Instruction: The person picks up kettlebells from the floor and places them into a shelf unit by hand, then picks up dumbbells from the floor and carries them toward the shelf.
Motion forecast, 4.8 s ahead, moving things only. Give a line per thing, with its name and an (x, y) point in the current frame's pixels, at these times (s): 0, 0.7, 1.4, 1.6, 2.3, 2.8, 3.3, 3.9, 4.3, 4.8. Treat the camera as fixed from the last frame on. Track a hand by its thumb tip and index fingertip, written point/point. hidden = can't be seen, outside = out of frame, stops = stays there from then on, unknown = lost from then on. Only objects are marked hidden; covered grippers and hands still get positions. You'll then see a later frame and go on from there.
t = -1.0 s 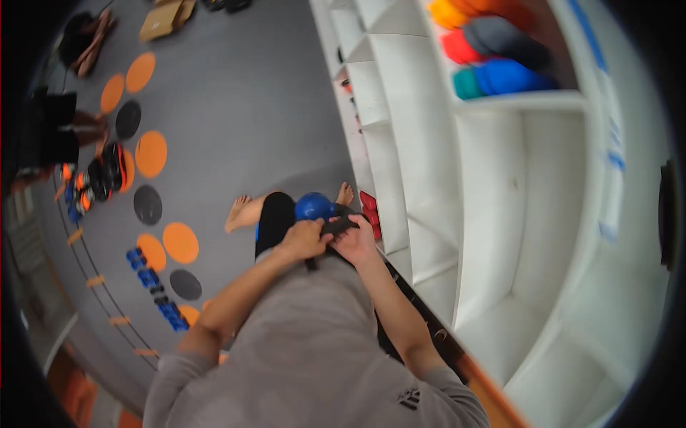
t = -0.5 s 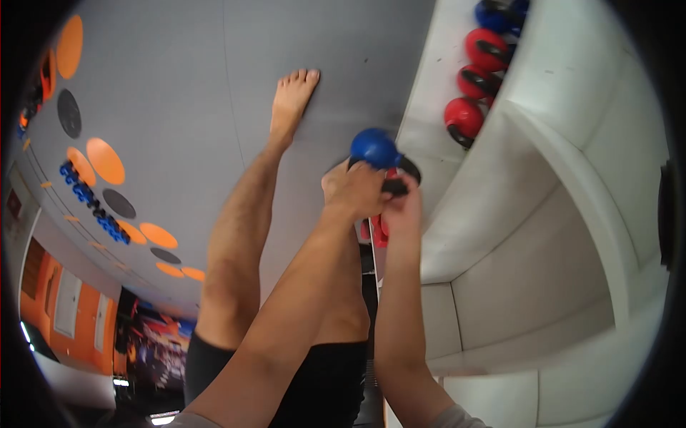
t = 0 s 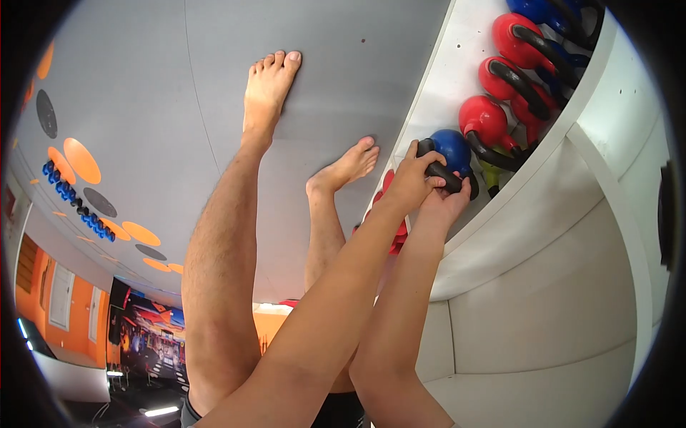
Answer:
blue 2 kg dumbbell: (108, 233) (108, 233) (108, 233) (108, 233) (108, 233) (108, 233) (108, 233) (108, 233) (109, 233) (98, 293)
blue 2 kg dumbbell: (100, 227) (100, 227) (100, 227) (100, 227) (100, 227) (100, 227) (100, 227) (100, 227) (102, 229) (85, 295)
left hand: (438, 184)/(441, 160) (323, 111)/(323, 104) outside/(166, 427) outside outside (127, 411)/(127, 409) (112, 382)/(111, 381) (94, 295)/(95, 288) (102, 240)/(104, 237) (91, 295)/(93, 295)
right hand: (469, 177)/(458, 174) (450, 181)/(448, 181) outside unknown

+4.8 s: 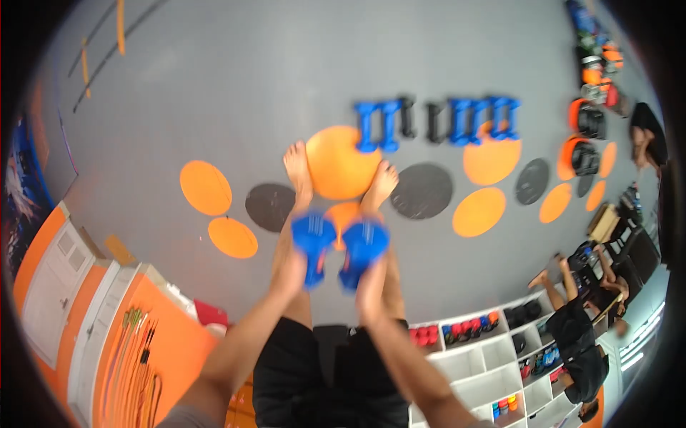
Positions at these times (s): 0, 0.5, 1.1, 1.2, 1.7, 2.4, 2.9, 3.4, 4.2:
blue 2 kg dumbbell: (313, 248) hidden hidden outside outside outside outside outside (478, 345)
blue 2 kg dumbbell: (361, 251) hidden outside outside outside outside outside outside (472, 349)

